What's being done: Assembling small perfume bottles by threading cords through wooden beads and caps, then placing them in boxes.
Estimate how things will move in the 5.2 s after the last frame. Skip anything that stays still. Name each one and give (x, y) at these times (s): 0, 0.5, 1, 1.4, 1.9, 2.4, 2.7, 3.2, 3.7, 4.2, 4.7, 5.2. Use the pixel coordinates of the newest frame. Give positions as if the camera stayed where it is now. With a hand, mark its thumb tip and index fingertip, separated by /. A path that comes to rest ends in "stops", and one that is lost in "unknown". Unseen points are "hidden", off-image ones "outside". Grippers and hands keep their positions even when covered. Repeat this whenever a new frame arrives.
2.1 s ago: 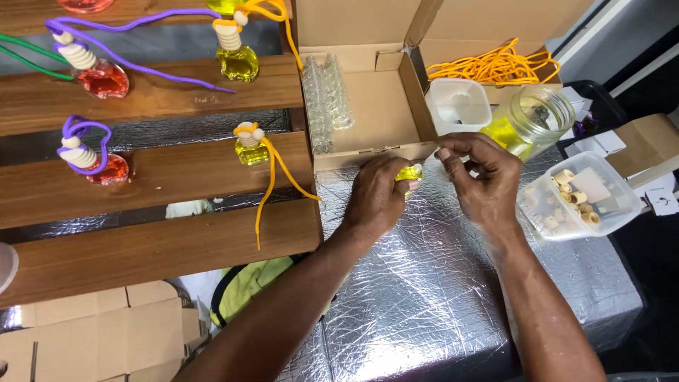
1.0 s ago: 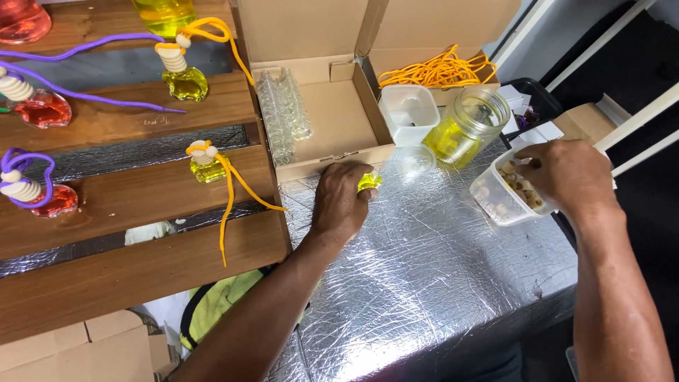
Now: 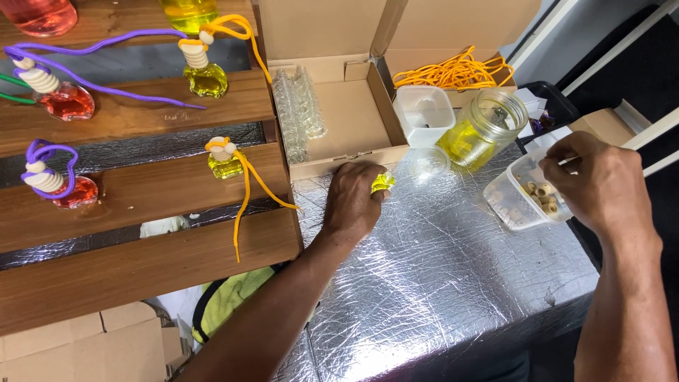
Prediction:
ribbed wooden bottle cap: hidden hidden hidden hidden hidden hidden (556, 159) (556, 162) (453, 196) (414, 207) (426, 214) (418, 214)
thin white wick stick: (565, 161) (537, 173) (576, 183) (562, 179) (547, 174) (567, 165) (581, 159) (521, 177) (466, 194) hidden hidden hidden
left hand: (385, 195)/(384, 171) (386, 195)/(384, 171) (386, 195)/(384, 170) (385, 195)/(384, 171) (386, 195)/(384, 169) (385, 195)/(383, 170) (386, 196)/(384, 171) (387, 192)/(386, 175) (387, 198)/(385, 174) (388, 175)/(398, 162) (421, 216)/(429, 209) (414, 218)/(418, 201)
right hand: (547, 163)/(553, 161) (505, 160)/(505, 151) (547, 177)/(539, 174) (528, 196)/(500, 195) (519, 180)/(516, 180) (525, 183)/(517, 179) (549, 164)/(564, 156) (544, 165)/(557, 164) (454, 203)/(447, 183) (406, 212)/(411, 204) (418, 217)/(426, 207) (416, 220)/(424, 210)

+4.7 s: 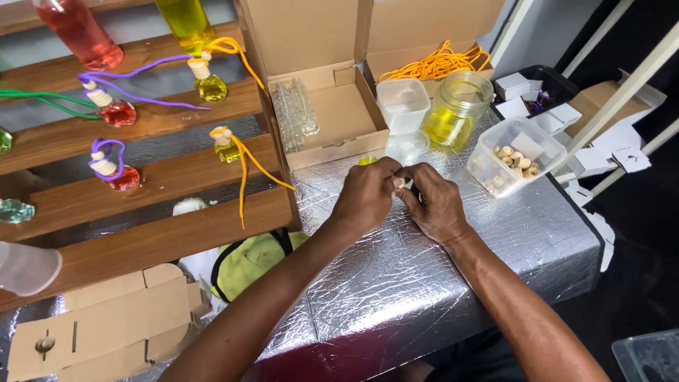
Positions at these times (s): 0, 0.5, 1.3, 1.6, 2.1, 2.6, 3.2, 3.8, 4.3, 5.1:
ribbed wooden bottle cap: (399, 183) (391, 182) (386, 186) (400, 194) (401, 196) (402, 197) (394, 190) (396, 192) (402, 198) (392, 190)
left hand: (394, 184)/(402, 178) (389, 186)/(391, 172) (386, 190)/(388, 174) (394, 201)/(401, 187) (401, 201)/(407, 184) (404, 202)/(408, 189) (391, 197)/(400, 179) (393, 198)/(402, 180) (400, 203)/(408, 187) (390, 200)/(395, 177)
right hand: (393, 186)/(399, 176) (390, 187)/(396, 177) (388, 183)/(385, 180) (411, 167)/(401, 158) (414, 162)/(393, 157) (260, 320)/(260, 290) (434, 186)/(420, 165) (469, 83)/(434, 59) (438, 62)/(433, 54) (588, 6)/(592, 12)

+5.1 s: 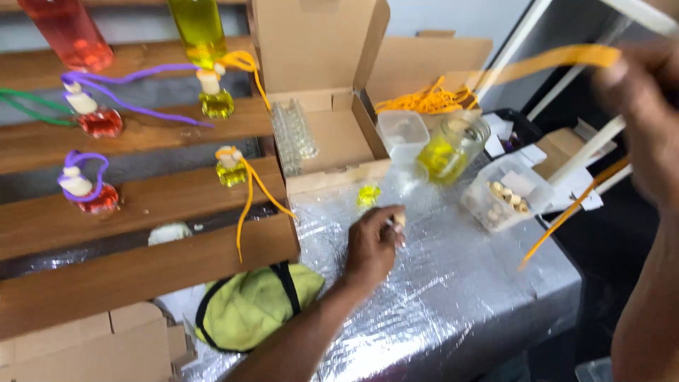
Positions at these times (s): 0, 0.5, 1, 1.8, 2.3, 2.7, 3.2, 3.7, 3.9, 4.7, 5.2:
ribbed wooden bottle cap: (399, 221) (387, 212) (400, 221) (412, 233) (412, 233) (414, 237) (413, 236) (413, 236) (415, 237) (437, 229) (518, 192)
orange cord: (599, 56) (431, 234) (493, 257) (493, 256) (493, 256) (492, 256) (492, 257) (489, 255) (489, 256) (449, 236) (503, 193)
thin white wick stick: (390, 224) (378, 217) hidden hidden hidden hidden hidden hidden hidden hidden hidden
left hand: (396, 230)/(402, 208) (385, 220)/(391, 201) (398, 226)/(406, 209) (410, 241)/(417, 226) (414, 242)/(408, 223) (415, 246)/(414, 231) (413, 243)/(410, 228) (413, 242)/(409, 229) (413, 239)/(414, 232) (403, 234)/(404, 238) (401, 240)/(398, 242)
right hand: (610, 68)/(608, 73) (444, 245)/(427, 226) (428, 231)/(424, 232) (423, 235)/(421, 241) (424, 237)/(421, 236) (425, 237)/(423, 240) (423, 235)/(420, 235) (419, 238)/(415, 230) (415, 243)/(415, 230) (431, 240)/(434, 222) (508, 194)/(515, 187)

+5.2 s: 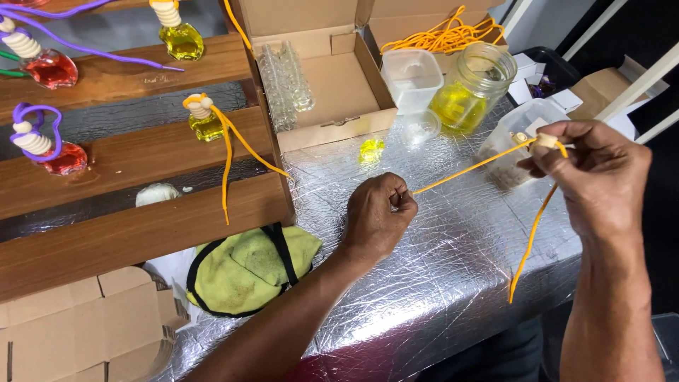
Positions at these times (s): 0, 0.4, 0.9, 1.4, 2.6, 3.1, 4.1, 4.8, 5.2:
ribbed wooden bottle cap: (546, 141) (576, 120) (581, 109) (517, 142) (407, 187) (391, 196) (351, 191) stops
orange cord: (527, 143) (557, 122) (563, 111) (492, 145) (429, 188) (428, 214) (360, 214) (355, 212) (351, 212)
left hand: (406, 200)/(403, 202) (414, 211)/(411, 217) (421, 223)/(422, 226) (429, 216)/(428, 215) (415, 189)/(410, 183) (397, 198)/(397, 179) (435, 235)/(450, 229) (441, 231)/(446, 224) (437, 222)/(441, 229)
right hand: (533, 144)/(543, 135) (563, 120)/(570, 113) (567, 108)/(574, 102) (507, 145)/(507, 140) (466, 218)/(464, 195) (501, 237)/(500, 239) (462, 232)/(459, 227) (472, 223)/(473, 210) (490, 202)/(484, 191)

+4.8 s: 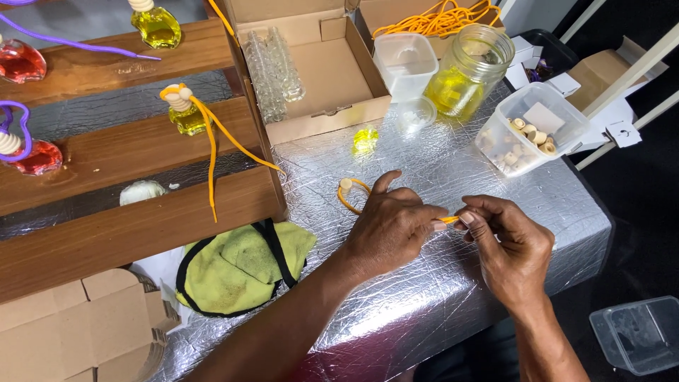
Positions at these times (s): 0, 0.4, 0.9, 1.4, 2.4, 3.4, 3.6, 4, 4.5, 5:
orange cord: (349, 206) (344, 205) (342, 205) (342, 205) (340, 204) (340, 204) (340, 202) (339, 205) (338, 198) (527, 181)
small round wooden bead: hidden hidden hidden hidden (448, 190) (439, 196) (432, 199) (435, 202) (444, 199) (419, 187)
left hand: (438, 222)/(443, 216) (434, 214)/(437, 220) (426, 211)/(435, 216) (427, 208)/(431, 213) (420, 204)/(429, 201) (421, 205)/(428, 205) (419, 206)/(427, 202) (425, 211)/(439, 187) (437, 205)/(443, 192) (420, 190)/(424, 184)
right hand: (469, 214)/(470, 201) (487, 191)/(481, 181) (529, 126)/(502, 127) (520, 117)/(525, 111) (447, 193)/(447, 183) (436, 198)/(437, 188) (427, 204)/(431, 191) (434, 208)/(438, 200) (449, 195)/(454, 199) (658, 172)/(644, 180)

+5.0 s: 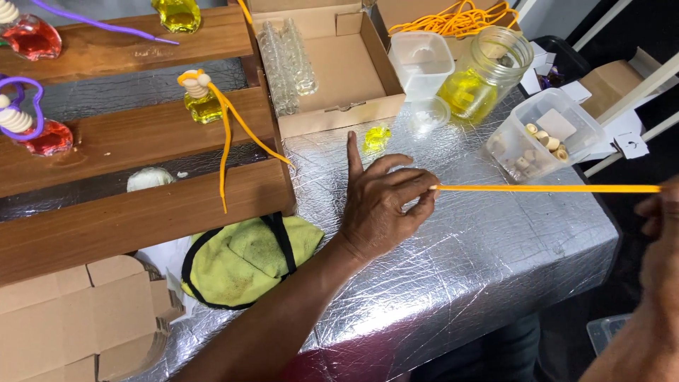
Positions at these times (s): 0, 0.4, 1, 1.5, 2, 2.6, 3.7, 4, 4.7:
small yellow perfume bottle: (376, 139) (376, 139) (376, 139) (375, 139) (377, 138) (387, 131) stops
ribbed wooden bottle cap: hidden hidden hidden (387, 118) (388, 126) (398, 124) (408, 132) (404, 127) (403, 128)
orange cord: (541, 188) (538, 195) (481, 191) (434, 189) (435, 189) (417, 174) (425, 180) (415, 181) (414, 180)
small round wooden bead: (434, 188) (442, 196) hidden hidden hidden hidden (412, 142) (411, 140) (407, 134)
left hand: (435, 191)/(439, 186) (440, 200)/(446, 188) (429, 192)/(439, 163) (382, 155)/(359, 121) (372, 155)/(373, 128) (375, 147)/(383, 125) (390, 145)/(389, 131) (384, 145)/(385, 125) (383, 143)/(389, 125)
right hand: (672, 185)/(657, 192) (656, 194)/(646, 199) (425, 186)/(426, 169) (384, 116)/(382, 108) (382, 128)/(382, 116) (396, 121)/(391, 114) (408, 122)/(403, 128) (396, 139)/(405, 117) (410, 134)/(407, 122)

